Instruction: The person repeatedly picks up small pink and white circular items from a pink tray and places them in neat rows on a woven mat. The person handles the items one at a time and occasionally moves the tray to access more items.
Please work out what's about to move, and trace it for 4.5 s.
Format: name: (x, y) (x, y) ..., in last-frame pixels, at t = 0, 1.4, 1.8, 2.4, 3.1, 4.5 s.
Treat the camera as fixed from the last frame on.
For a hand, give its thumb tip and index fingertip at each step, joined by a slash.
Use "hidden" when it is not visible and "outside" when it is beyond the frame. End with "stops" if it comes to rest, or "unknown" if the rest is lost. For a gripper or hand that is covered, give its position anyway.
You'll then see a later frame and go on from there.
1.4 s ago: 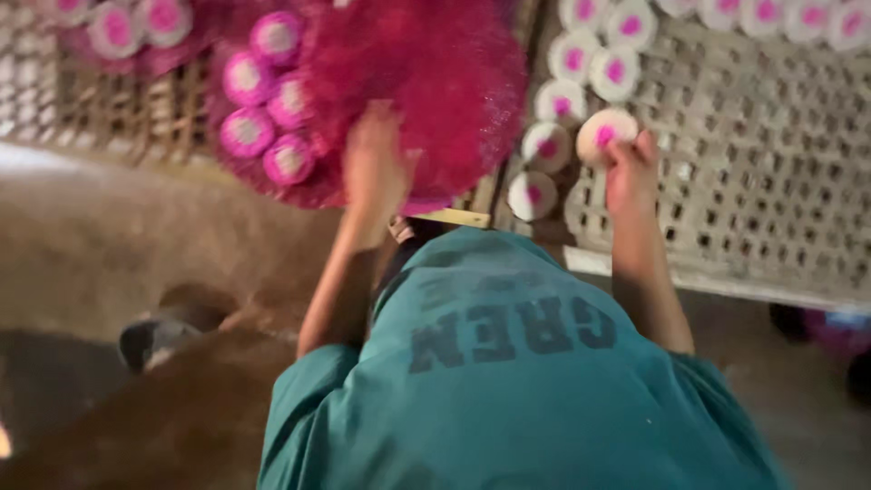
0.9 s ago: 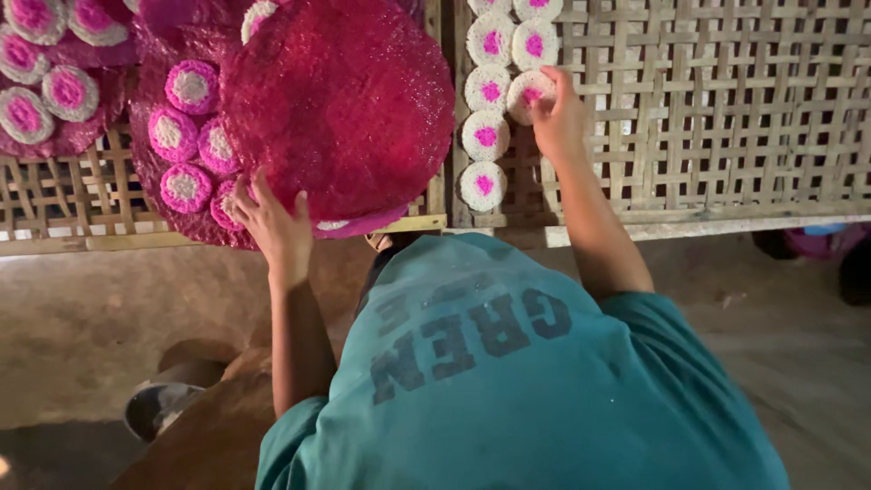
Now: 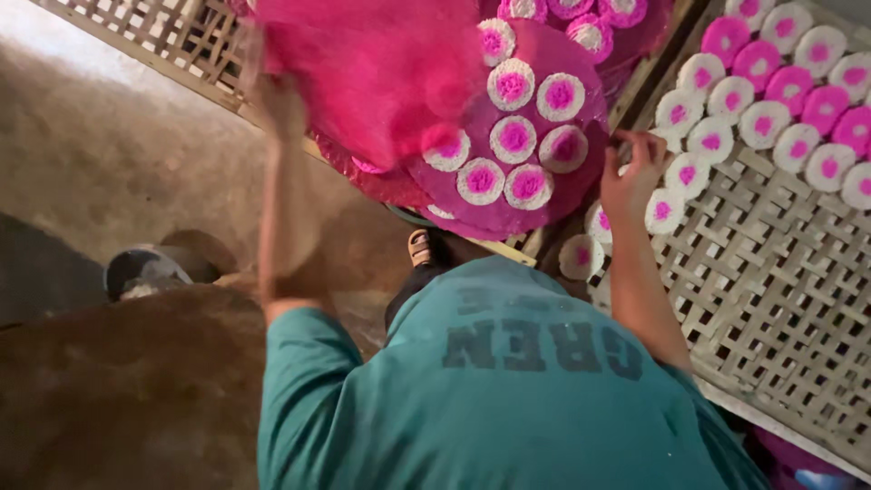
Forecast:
dark red round plastic sheet: (374, 68) (270, 62) stops
white disc with pink center: hidden (663, 238) (691, 233) stops
white disc with pink center: (559, 97) (550, 90) (639, 169) (657, 286) (666, 269) (666, 269)
white disc with pink center: (563, 148) (563, 148) (557, 169) (550, 191) (727, 171) (746, 134)
white disc with pink center: (510, 84) (510, 84) (510, 84) (510, 84) (498, 78) (702, 175)
white disc with pink center: (513, 139) (513, 139) (513, 139) (513, 139) (513, 139) (497, 132)
left hand: (281, 74)/(263, 29) (533, 89)/(535, 63) (611, 178)/(616, 164) (526, 182)/(541, 154) (505, 101)/(492, 66) (486, 132)/(482, 97)
right hand: (607, 146)/(619, 135) (656, 239)/(669, 228) (674, 228)/(652, 219) (633, 286)/(655, 259) (715, 182)/(721, 174) (695, 177)/(717, 159)

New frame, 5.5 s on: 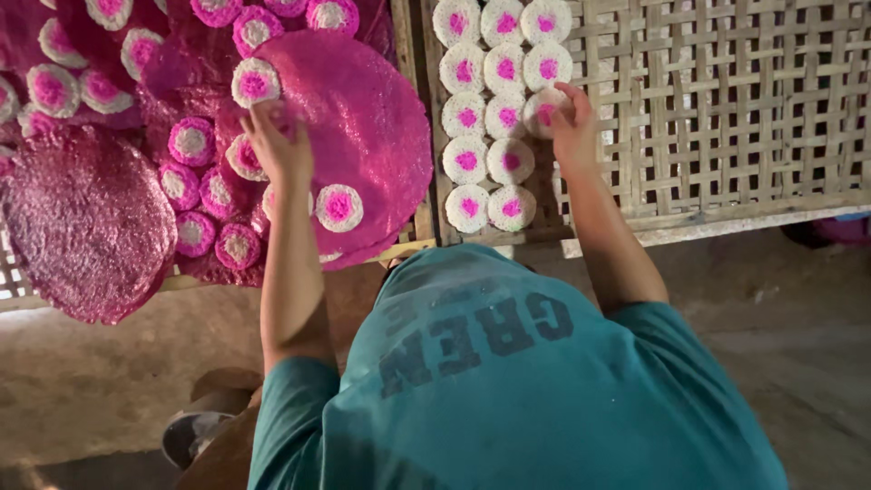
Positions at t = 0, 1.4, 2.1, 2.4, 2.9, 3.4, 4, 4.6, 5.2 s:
white disc with pink center: (255, 84) (549, 161) stops
white disc with pink center: (338, 207) (340, 216) (523, 202) (554, 191) (556, 207) stops
white disc with pink center: (276, 203) (276, 203) (276, 203) (285, 198) (354, 173) (587, 17) (590, 34) stops
white disc with pink center: (248, 155) (248, 155) (248, 155) (248, 155) (248, 155) (257, 146) (337, 111) (587, 52) (587, 87)
left hand: (299, 118)/(282, 108) (337, 223)/(326, 199) (404, 213)/(382, 176) (283, 215)/(249, 201) (376, 190)/(358, 177) (258, 141)/(222, 134) (351, 135)/(339, 127) (302, 144)/(260, 131) (239, 143)/(215, 138)
right hand: (552, 115)/(557, 89) (548, 161)/(560, 136) (540, 200)/(533, 182) (560, 200)/(570, 169) (474, 180)/(455, 171) (596, 17)/(600, 10) (486, 84)/(479, 83) (591, 56)/(600, 37) (589, 67)/(605, 48)

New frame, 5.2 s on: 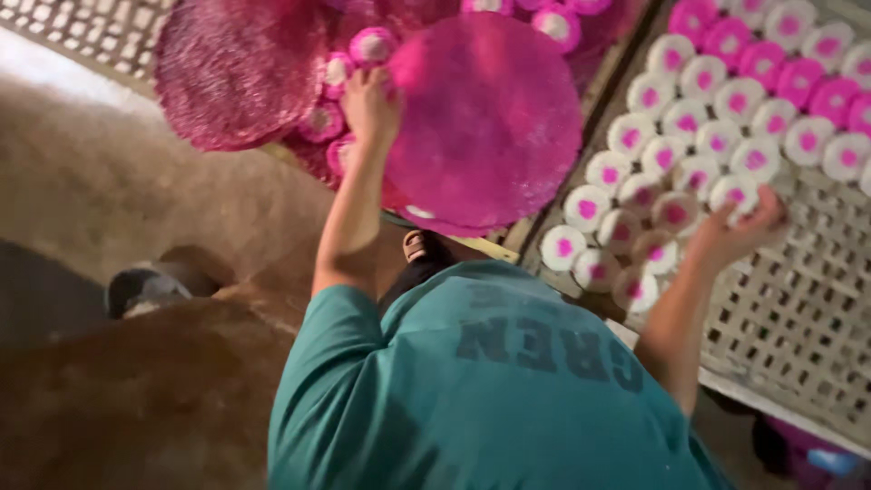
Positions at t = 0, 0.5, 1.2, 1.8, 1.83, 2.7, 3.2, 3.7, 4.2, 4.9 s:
magenta round plastic sheet: (483, 120) (218, 54) (191, 86) stops
crimson round plastic sheet: (347, 95) (347, 95) (396, 134) (462, 154) (464, 161) (452, 141) stops
pink disc with white center: hidden (377, 88) (377, 88) (499, 138) (507, 147) (531, 180) (625, 229) (644, 212) stops
pink disc with white center: hidden (341, 59) (341, 59) (468, 93) (479, 97) (505, 118) (501, 115) (545, 160) (626, 269) (626, 251)
pink disc with white center: hidden (404, 128) (404, 128) (513, 187) (521, 196) (483, 215) (483, 215) (483, 215) (490, 213) (595, 289)
pink disc with white center: (337, 92) (337, 92) (337, 92) (437, 115) (450, 119) (491, 131) stops
pink disc with white center: (369, 119) (369, 119) (369, 119) (453, 151) (463, 156) (463, 149) stops
pink disc with white center: hidden (388, 171) (388, 171) (487, 224) (493, 233) (467, 242) stops
pink disc with white center: (352, 171) (352, 171) (352, 171) (411, 182) (418, 185) (389, 144) stops
pink disc with white center: (320, 121) (320, 121) (320, 121) (399, 141) (408, 141) (404, 98) stops
left hand: (397, 88)/(381, 72) (140, 78)/(128, 66) (345, 199)/(316, 185) (380, 191)/(375, 189) (384, 188)/(379, 186) (516, 187)/(519, 162) (499, 117)/(496, 79) (536, 162)/(533, 154) (494, 210)/(500, 180) (528, 247)/(525, 223)
right hand: (740, 196)/(766, 188) (693, 194)/(709, 183) (467, 87)/(481, 71) (526, 116)/(528, 103) (540, 127)/(536, 118) (561, 224)/(546, 214) (621, 224)/(634, 210) (612, 224)/(618, 207) (619, 258)/(643, 241) (608, 295)/(609, 278)

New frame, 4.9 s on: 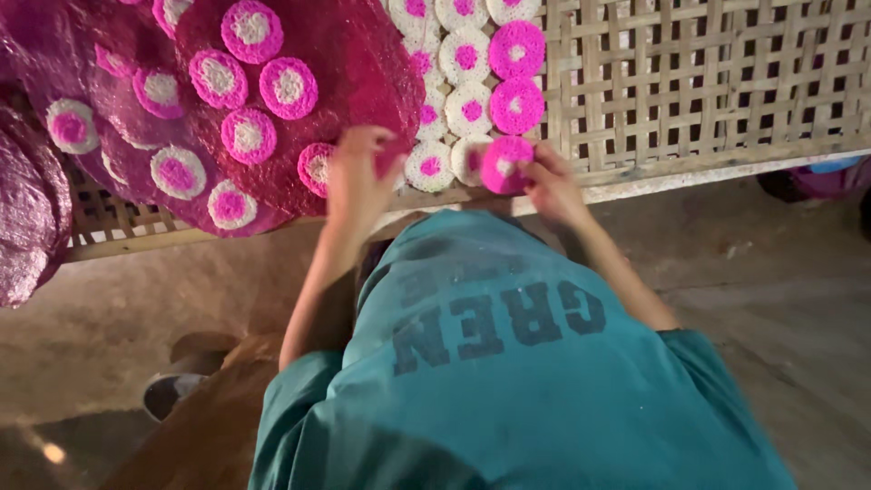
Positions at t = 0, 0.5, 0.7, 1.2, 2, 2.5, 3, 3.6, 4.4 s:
pink disc with white center: (508, 165) (505, 164) (495, 164) (464, 141) stops
pink disc with white center: (252, 30) (252, 30) (244, 54) (393, 23) outside stops
pink disc with white center: (288, 87) (288, 87) (288, 87) (288, 87) (309, 55) (507, 2) (493, 1) stops
pink disc with white center: (320, 169) (320, 169) (320, 169) (320, 169) (320, 169) (294, 161) (321, 133) (498, 49) (467, 155)
pink disc with white center: (248, 135) (248, 135) (248, 135) (248, 135) (248, 135) (248, 135) (248, 135) (234, 135) (470, 99)
left hand: (409, 161)/(391, 139) (274, 68)/(245, 52) (256, 58)/(226, 48) (372, 78)/(348, 59) (330, 96)/(322, 80) (300, 167)/(275, 136) (348, 157)/(338, 149) (236, 156)/(202, 135) (335, 109)/(315, 91)
right hand: (518, 162)/(512, 146) (524, 161)/(530, 122) (502, 151)/(499, 116) (435, 23)/(424, 23) (423, 43)/(419, 72) (516, 16)/outside (438, 104)/(432, 103) (521, 62)/(532, 32) (480, 98)/(472, 72)

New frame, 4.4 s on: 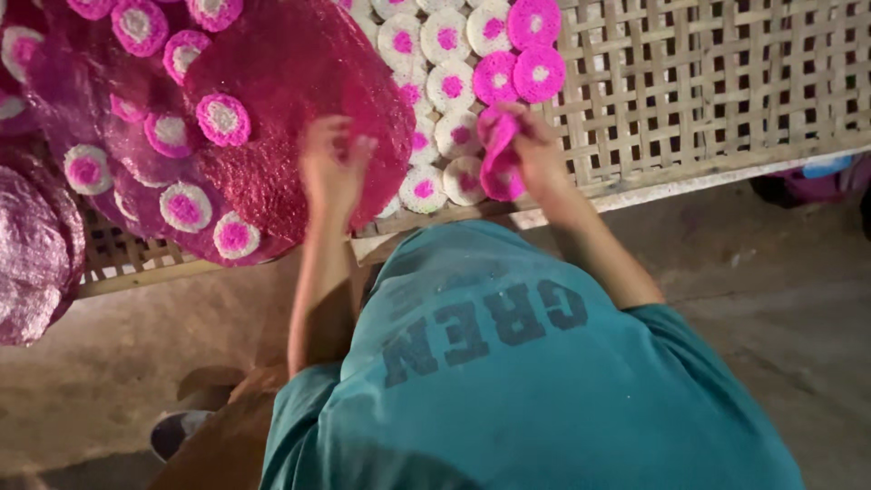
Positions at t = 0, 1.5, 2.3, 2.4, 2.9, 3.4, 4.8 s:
crimson round plastic sheet: (297, 120) (297, 120) (292, 167) (214, 193) (3, 286) outside outside
red translucent round plastic sheet: (201, 5) (201, 5) (201, 5) (201, 5) (201, 5) (307, 79) (296, 120)
pink disc with white center: (501, 136) (559, 153) stops
pink disc with white center: (222, 118) (557, 166) (557, 273) stops
pink disc with white center: hidden hidden hidden hidden (284, 33) hidden (294, 116)
left hand: (368, 145)/(348, 128) (393, 156)/(381, 140) (230, 162)/(216, 162) (155, 191)/(130, 186) (14, 328)/(11, 345) (72, 287)/(19, 304) (222, 131)/(210, 123)
right hand: (508, 134)/(501, 108) (555, 172)/(563, 139) (499, 170)/(501, 147) (486, 172)/(490, 146) (348, 159)/(346, 143) (316, 132)/(316, 130) (377, 60)/(385, 41)

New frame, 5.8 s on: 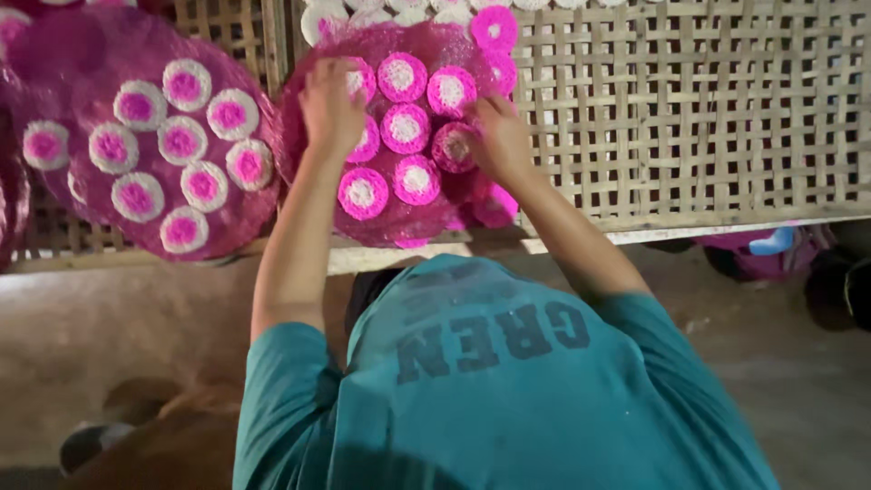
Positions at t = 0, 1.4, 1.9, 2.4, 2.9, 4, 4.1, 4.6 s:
pink disc with white center: (401, 78) (473, 48) (555, 22) stops
pink disc with white center: (354, 82) (354, 82) (334, 80) (463, 86) (589, 46) (591, 18) stops
pink disc with white center: (404, 128) (404, 128) (404, 128) (404, 128) (385, 133) (623, 32) (627, 23) (647, 25)
pink disc with white center: (456, 146) (456, 146) (456, 146) (456, 146) (456, 146) (425, 150) (428, 144) (521, 82)
left hand: (361, 95)/(355, 70) (474, 69)/(461, 44) (330, 94)/(302, 68) (466, 114)/(450, 98) (379, 140)/(366, 117) (410, 159)/(401, 146) (419, 156)/(410, 144) (381, 125)/(351, 103)
right hand: (459, 132)/(468, 108) (501, 50)/(479, 63) (551, 34)/(563, 7) (490, 76)/(468, 85) (594, 50)/(606, 28) (626, 39)/(648, 12) (621, 44)/(648, 9) (526, 90)/(527, 62)

